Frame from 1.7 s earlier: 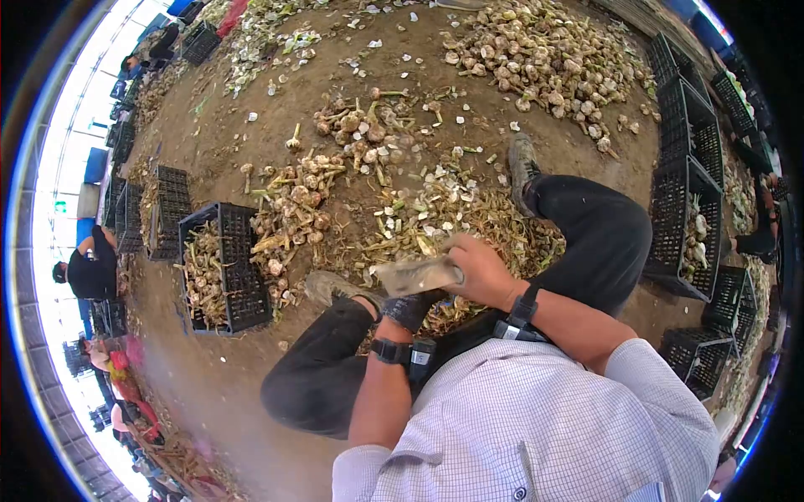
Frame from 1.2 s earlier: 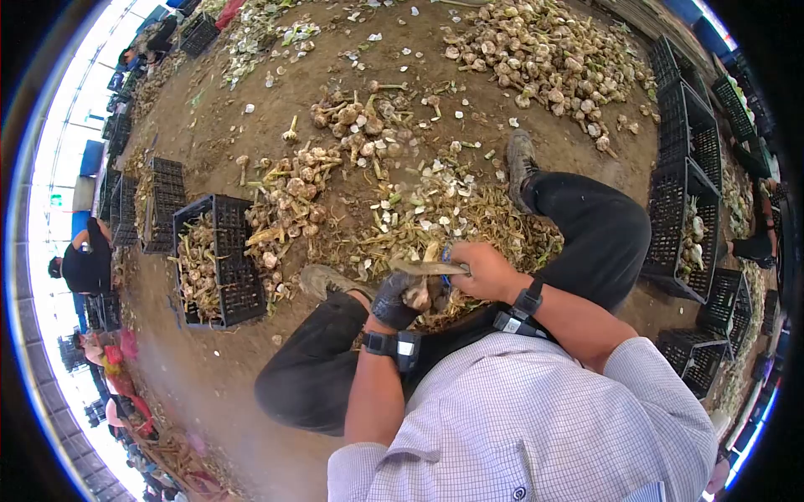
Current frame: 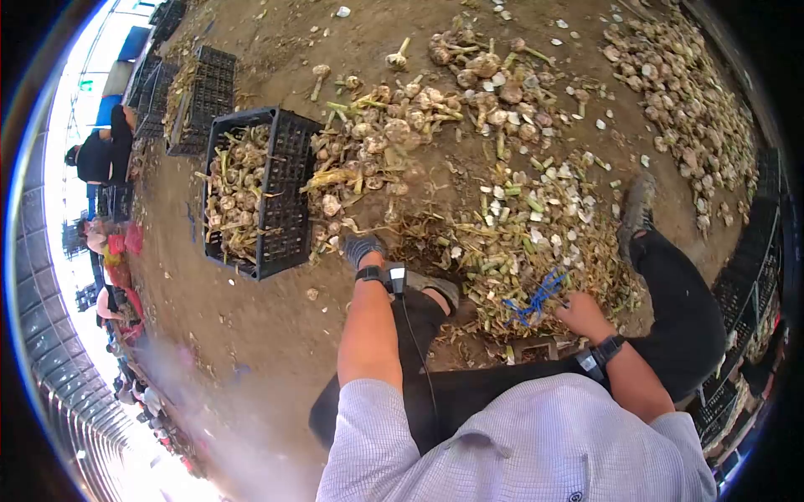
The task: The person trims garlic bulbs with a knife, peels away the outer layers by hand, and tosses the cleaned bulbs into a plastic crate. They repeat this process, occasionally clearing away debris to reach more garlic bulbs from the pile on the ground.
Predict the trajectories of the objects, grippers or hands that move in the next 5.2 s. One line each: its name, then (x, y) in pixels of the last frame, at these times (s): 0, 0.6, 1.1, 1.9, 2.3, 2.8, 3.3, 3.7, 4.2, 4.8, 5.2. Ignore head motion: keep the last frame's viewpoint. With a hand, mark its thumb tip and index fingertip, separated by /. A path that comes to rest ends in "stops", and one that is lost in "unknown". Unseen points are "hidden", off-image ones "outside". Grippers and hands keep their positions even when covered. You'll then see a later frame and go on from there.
broad-bladed knife: (555, 296) (549, 288) (547, 289) (537, 289) (537, 288) (547, 290) (547, 290) (545, 291) (548, 289) (552, 278) (552, 278)
left hand: (368, 235)/(356, 234) (347, 229)/(336, 236) (307, 191)/(304, 191) (325, 296)/(312, 285) (320, 258)/(307, 241) (371, 213)/(366, 198) (370, 219)/(356, 213) (273, 181)/(258, 171) (398, 195)/(383, 179) (331, 163)/(314, 158) (365, 200)/(347, 183)
right hand: (559, 310)/(569, 310) (548, 299)/(560, 300) (547, 301)/(556, 299) (538, 298)/(551, 302) (535, 298)/(548, 300) (547, 304)/(559, 303) (547, 301)/(557, 303) (546, 300)/(554, 299) (548, 297)/(558, 300) (551, 287)/(560, 291) (549, 287)/(556, 290)

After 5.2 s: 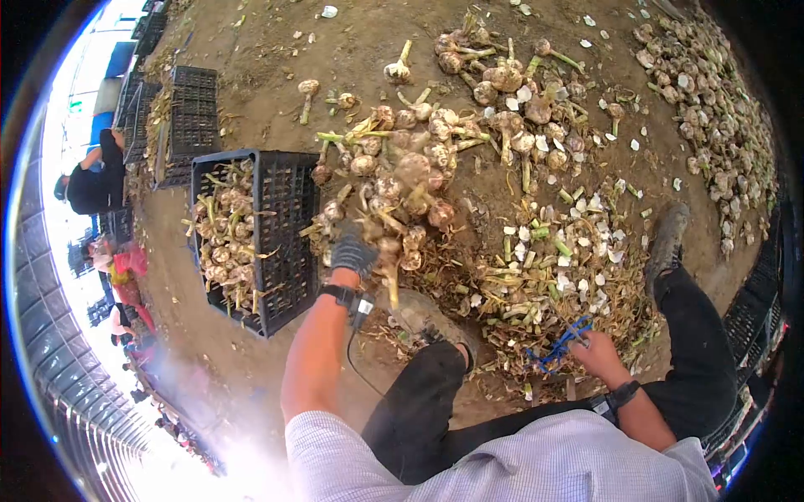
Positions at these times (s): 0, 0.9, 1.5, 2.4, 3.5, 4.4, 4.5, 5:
broad-bladed knife: (577, 335) (577, 334) (578, 339) (574, 339) (587, 362) (602, 429) (596, 432) (581, 422)
garlic bulb: hidden hidden hidden (231, 251) (105, 379) (590, 386) (588, 387) (575, 389)
left hand: (373, 244)/(351, 223) (349, 201)/(333, 192) (487, 278)/(488, 267) (252, 260)/(233, 249) (176, 393)/(150, 375) (587, 408)/(594, 388) (587, 411)/(590, 387) (570, 417)/(576, 400)
right hand: (573, 346)/(580, 345) (574, 344)/(582, 343) (574, 350)/(583, 350) (571, 351)/(577, 349) (585, 378)/(592, 366) (609, 438)/(621, 425) (608, 439)/(621, 426) (598, 428)/(609, 418)

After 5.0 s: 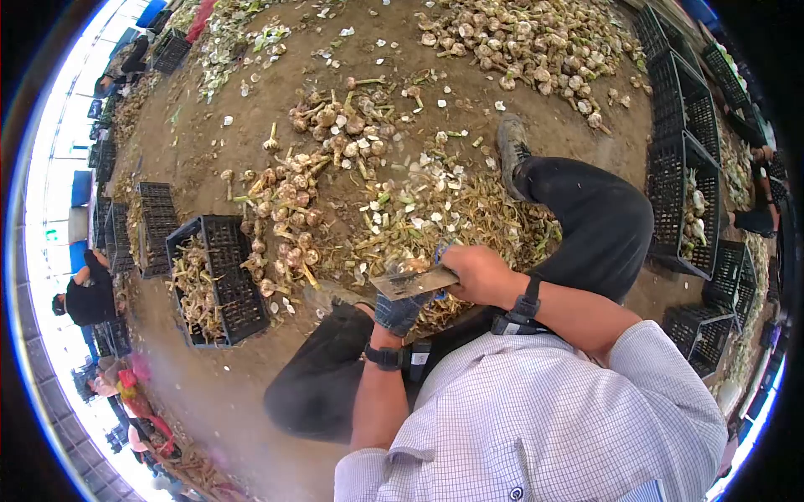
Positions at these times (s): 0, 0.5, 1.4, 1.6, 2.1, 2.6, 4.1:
broad-bladed knife: (416, 281) (432, 224) (430, 241) (414, 259) (434, 244) (412, 263) (435, 225)
garlic bulb: (412, 267) (423, 271) (408, 283) (419, 285) (406, 274) (415, 277) hidden
left hand: (432, 297)/(423, 279) (420, 260)/(428, 253) (399, 270)/(408, 263) (423, 286)/(424, 273) (406, 278)/(408, 269) (421, 275)/(409, 270) (448, 277)/(428, 258)
right hand: (448, 286)/(450, 271) (433, 264)/(432, 254) (436, 264)/(453, 264) (442, 274)/(446, 263) (450, 261)/(462, 255) (435, 278)/(444, 270) (440, 265)/(445, 258)

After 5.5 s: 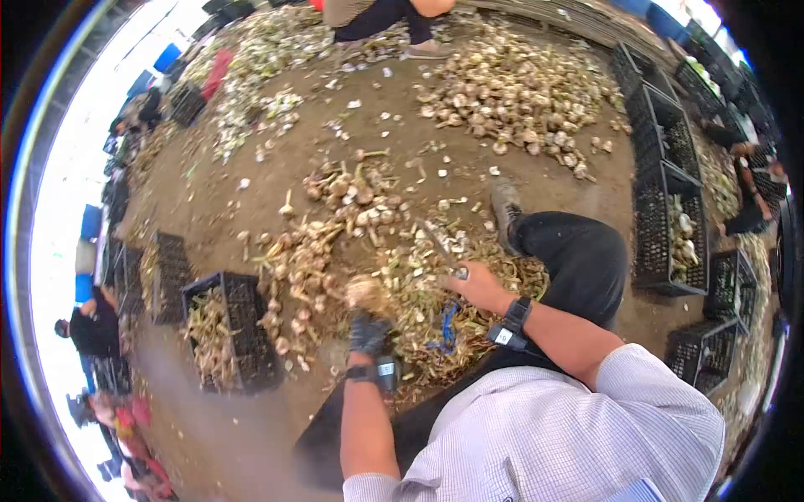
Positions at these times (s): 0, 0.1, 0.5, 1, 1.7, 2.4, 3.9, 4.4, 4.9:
broad-bladed knife: (440, 247) (439, 251) (441, 277) (435, 339) (429, 332) (439, 304) (418, 325) (434, 289) (457, 251)
garlic bulb: (364, 294) (398, 292) (435, 323) (424, 317) (417, 321) (388, 335) (428, 340) (429, 351) (450, 317)
left hand: (386, 319)/(380, 310) (414, 324)/(409, 306) (455, 332)/(441, 308) (443, 340)/(434, 323) (437, 340)/(423, 326) (406, 359)/(396, 339) (436, 339)/(427, 331) (427, 339)/(418, 324) (442, 330)/(426, 314)
right hand: (443, 282)/(453, 286) (443, 285)/(446, 283) (449, 318)/(445, 309) (466, 342)/(469, 328) (457, 335)/(458, 324) (464, 319)/(473, 313) (445, 331)/(450, 323) (450, 309)/(462, 303) (460, 283)/(466, 277)

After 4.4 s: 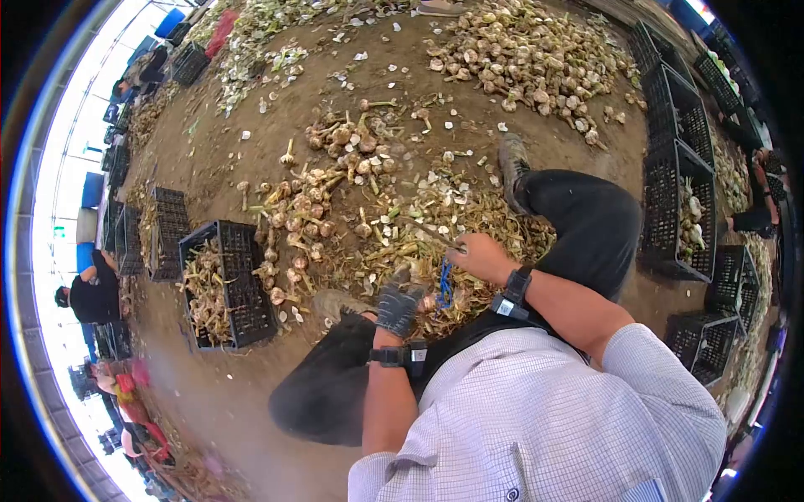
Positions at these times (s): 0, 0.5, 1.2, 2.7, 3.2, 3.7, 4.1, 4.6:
broad-bladed knife: (433, 235) (459, 197) (474, 162) (448, 194) (439, 257) (430, 275) (431, 275) (447, 239)
garlic bulb: (425, 301) (448, 266) hidden hidden hidden hidden hidden hidden
left hand: (424, 289)/(415, 273) (439, 279)/(424, 262) (366, 247)/(355, 257) (465, 227)/(462, 224) (459, 250)/(459, 251) (436, 283)/(432, 267) (441, 282)/(433, 271) (433, 277)/(420, 260)
right hand: (449, 256)/(462, 252) (461, 230)/(468, 225) (470, 188)/(475, 192) (450, 232)/(451, 234) (466, 265)/(466, 251) (463, 283)/(467, 268) (459, 279)/(464, 265) (470, 252)/(478, 245)

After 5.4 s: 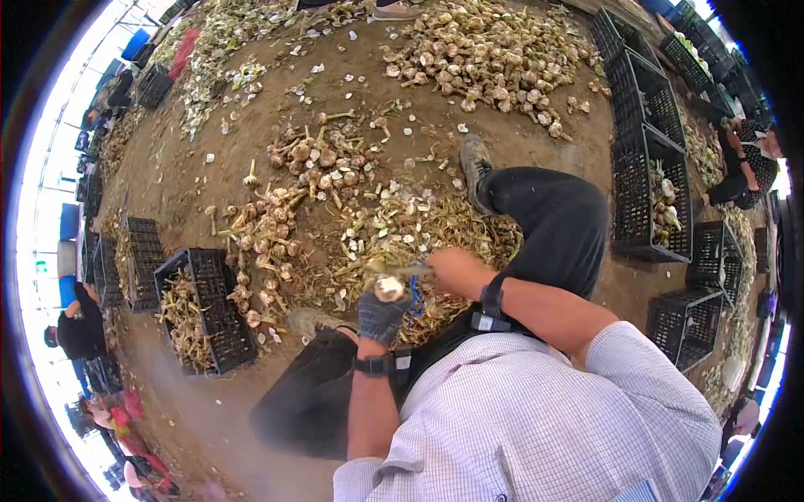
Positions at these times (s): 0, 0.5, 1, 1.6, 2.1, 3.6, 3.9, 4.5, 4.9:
broad-bladed knife: (402, 270) (406, 256) (399, 225) (371, 302) (388, 277) (421, 178) (405, 209) (402, 199) (389, 215)
garlic bulb: (389, 289) (407, 278) (412, 251) hidden hidden hidden hidden hidden hidden
garlic bulb: hidden hidden hidden hidden (387, 307) (425, 210) hidden hidden hidden
garlic bulb: hidden hidden hidden hidden hidden hidden hidden (390, 238) (387, 271)
left hand: (409, 297)/(397, 289) (421, 289)/(404, 272) (392, 279)/(388, 269) (390, 299)/(393, 290) (400, 303)/(398, 288) (302, 257)/(294, 249) (296, 248)/(295, 239) (404, 253)/(393, 233) (414, 285)/(399, 259)
right hand: (439, 284)/(442, 275) (405, 282)/(422, 266) (414, 259)/(423, 240) (408, 299)/(404, 282) (414, 284)/(413, 271) (418, 207)/(426, 206) (404, 230)/(419, 228) (404, 233)/(415, 244) (406, 260)/(410, 255)

